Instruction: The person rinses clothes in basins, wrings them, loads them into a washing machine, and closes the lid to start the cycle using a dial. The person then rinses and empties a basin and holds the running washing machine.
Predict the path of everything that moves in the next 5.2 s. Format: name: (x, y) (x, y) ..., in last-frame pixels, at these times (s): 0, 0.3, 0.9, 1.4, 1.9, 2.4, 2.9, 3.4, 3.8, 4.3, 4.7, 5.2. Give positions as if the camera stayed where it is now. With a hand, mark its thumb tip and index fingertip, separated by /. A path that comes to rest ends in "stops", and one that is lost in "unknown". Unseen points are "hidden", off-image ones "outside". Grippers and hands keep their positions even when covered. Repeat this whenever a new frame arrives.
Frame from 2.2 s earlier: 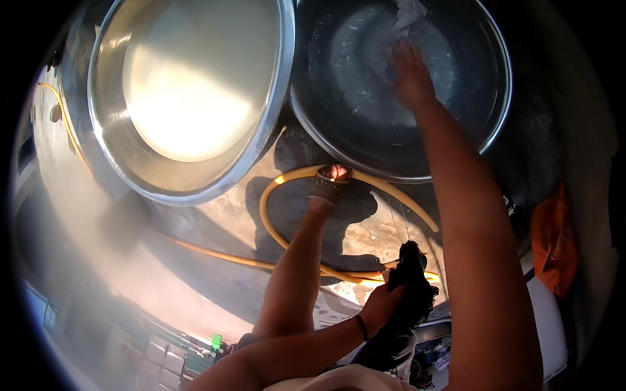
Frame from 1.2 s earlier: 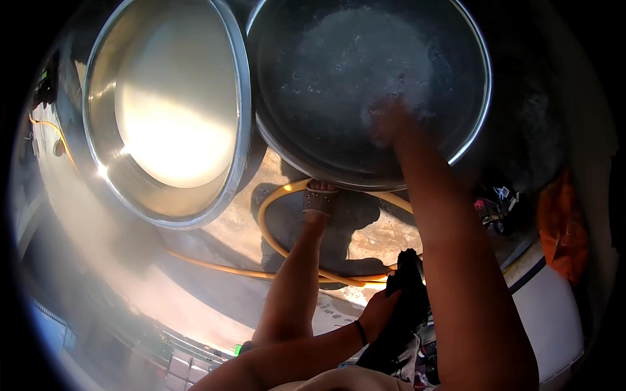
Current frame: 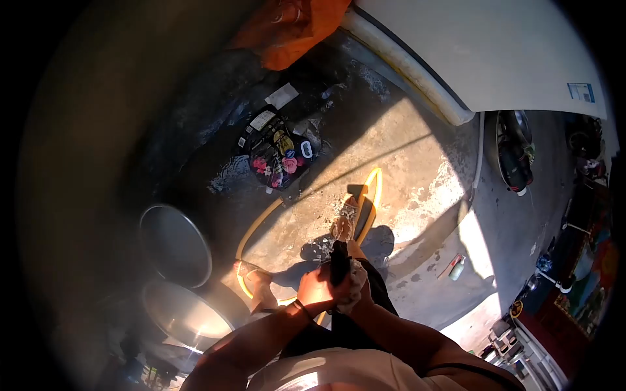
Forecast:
black wet garment: (339, 264) (407, 218) hidden (557, 36) (557, 36) (557, 36) hidden hidden hidden hidden hidden hidden
small white garment: (356, 281) (478, 262) hidden hidden (566, 40) hidden hidden hidden hidden hidden hidden hidden
left hand: (351, 279)/(340, 270) (490, 248)/(478, 238) unknown
right hand: (354, 262)/(341, 263) (475, 228)/(472, 241) unknown

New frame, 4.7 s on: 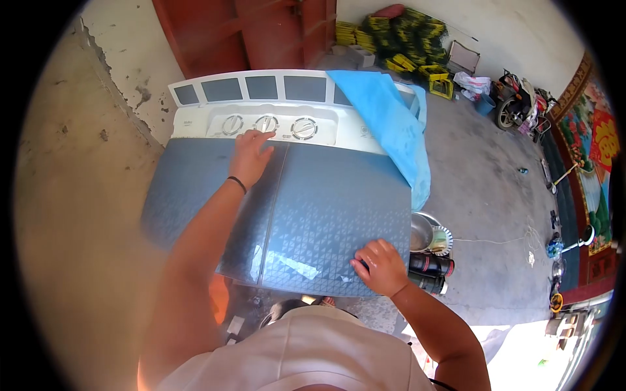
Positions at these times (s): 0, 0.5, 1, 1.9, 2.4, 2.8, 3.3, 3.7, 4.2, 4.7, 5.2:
left hand: (268, 150)/(270, 136) (198, 225)/(197, 216) (195, 234)/(195, 227) (186, 243)/(184, 240) unknown
right hand: (356, 263)/(362, 259) (356, 264)/(362, 263) (374, 257)/(377, 257) (388, 245)/(395, 239) unknown

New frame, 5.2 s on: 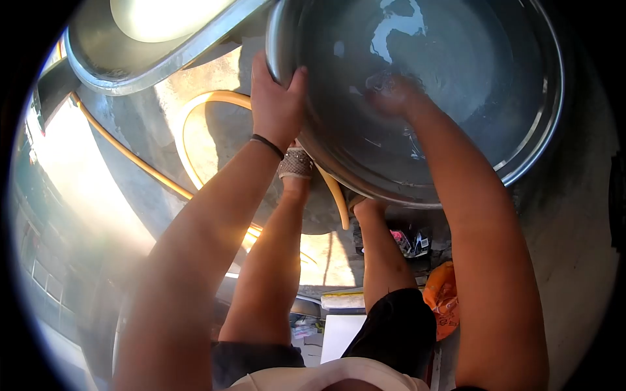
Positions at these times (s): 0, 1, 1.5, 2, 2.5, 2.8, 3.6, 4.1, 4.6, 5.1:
smaller steel basin: (416, 78) (419, 65) (421, 61) (426, 61) (433, 69) (430, 66) (425, 61) (435, 89) (441, 89) (448, 89)
left hand: (302, 66)/(274, 47) (303, 71)/(277, 53) (301, 72)/(276, 54) (300, 68)/(277, 53) (299, 62)/(274, 54) (297, 62)/(277, 53) (288, 65)/(278, 70) (332, 162)/(325, 159) (319, 33)/(301, 24) (334, 30)/(311, 26)
right hand: (371, 88)/(372, 82) (462, 46)/(462, 48) (362, 30)/(368, 28) (378, 115)/(385, 101) (439, 200)/(447, 163) (503, 95)/(501, 79) (458, 73)/(461, 75) (306, 77)/(301, 59) (482, 138)/(480, 117) (452, 13)/(442, 13)

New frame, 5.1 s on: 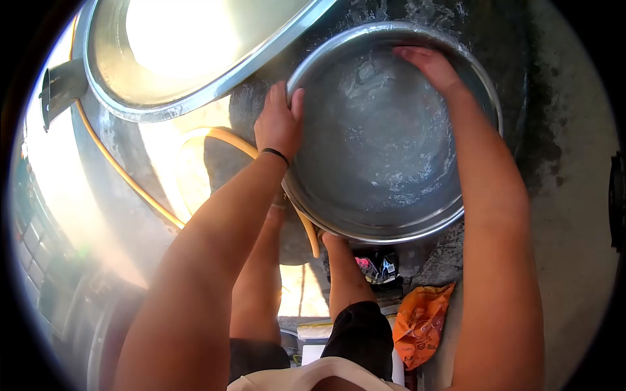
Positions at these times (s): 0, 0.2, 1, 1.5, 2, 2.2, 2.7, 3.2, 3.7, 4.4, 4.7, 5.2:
smaller steel basin: (391, 132) (390, 131) (394, 132) (394, 129) (394, 129) (395, 131) (395, 148) (393, 194) (339, 256) (284, 381) outside outside
left hand: (300, 92)/(285, 87) (300, 92)/(286, 87) (300, 92)/(286, 87) (301, 95)/(287, 90) (301, 94)/(286, 88) (303, 94)/(288, 87) (306, 93)/(293, 88) (279, 147)/(265, 139) (219, 225)/(220, 221) (159, 337)/(161, 328) outside unknown
right hand: (399, 66)/(393, 66) (423, 173)/(422, 168) (494, 114)/(477, 107) (348, 169)/(349, 150) (401, 110)/(403, 103) (357, 154)/(359, 142) (488, 147)/(497, 138) (472, 232)/(479, 227) (410, 328)/(415, 334) outside outside outside

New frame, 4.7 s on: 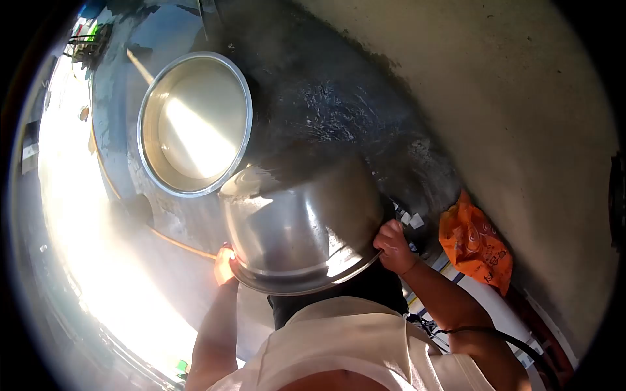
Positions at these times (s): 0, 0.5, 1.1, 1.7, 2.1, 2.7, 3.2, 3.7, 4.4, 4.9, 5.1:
smaller steel basin: (301, 221) (351, 207) (255, 246) (356, 284) (378, 286) (404, 358) (368, 387) (340, 371) (332, 361) (345, 375) (353, 369)
left hand: (235, 256)/(233, 256) (251, 221)/(251, 215) (249, 201)/(243, 190) (384, 260)/(377, 252) (430, 280)/(428, 269) (410, 363)/(406, 360) (377, 386)/(372, 385) outside outside stops
right hand: (380, 245)/(378, 247) (428, 299)/(436, 287) (297, 380)/(299, 378) (318, 385)/(319, 383) outside outside/(342, 386) (350, 390)/(349, 388) (330, 372)/(333, 370) (337, 353)/(339, 349) (337, 370)/(337, 369) (327, 372)/(325, 372)

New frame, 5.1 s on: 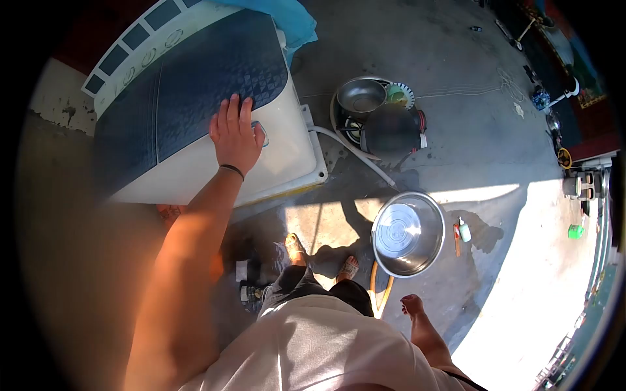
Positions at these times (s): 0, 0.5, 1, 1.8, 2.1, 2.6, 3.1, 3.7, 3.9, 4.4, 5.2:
left hand: (256, 124)/(246, 99) (147, 150)/(143, 134) (107, 168)/(104, 162) (106, 169)/(106, 164) (106, 169)/(105, 163) (106, 170)/(104, 163) (108, 170)/(105, 162) stops
right hand: (400, 298)/(402, 299) (368, 197)/(374, 190) (255, 51)/(269, 45) (251, 50)/(264, 45) (253, 49)/(266, 45) (250, 48)/(263, 45) (246, 49)/(260, 45) (246, 50)/(259, 45) (247, 51)/(260, 46) stops

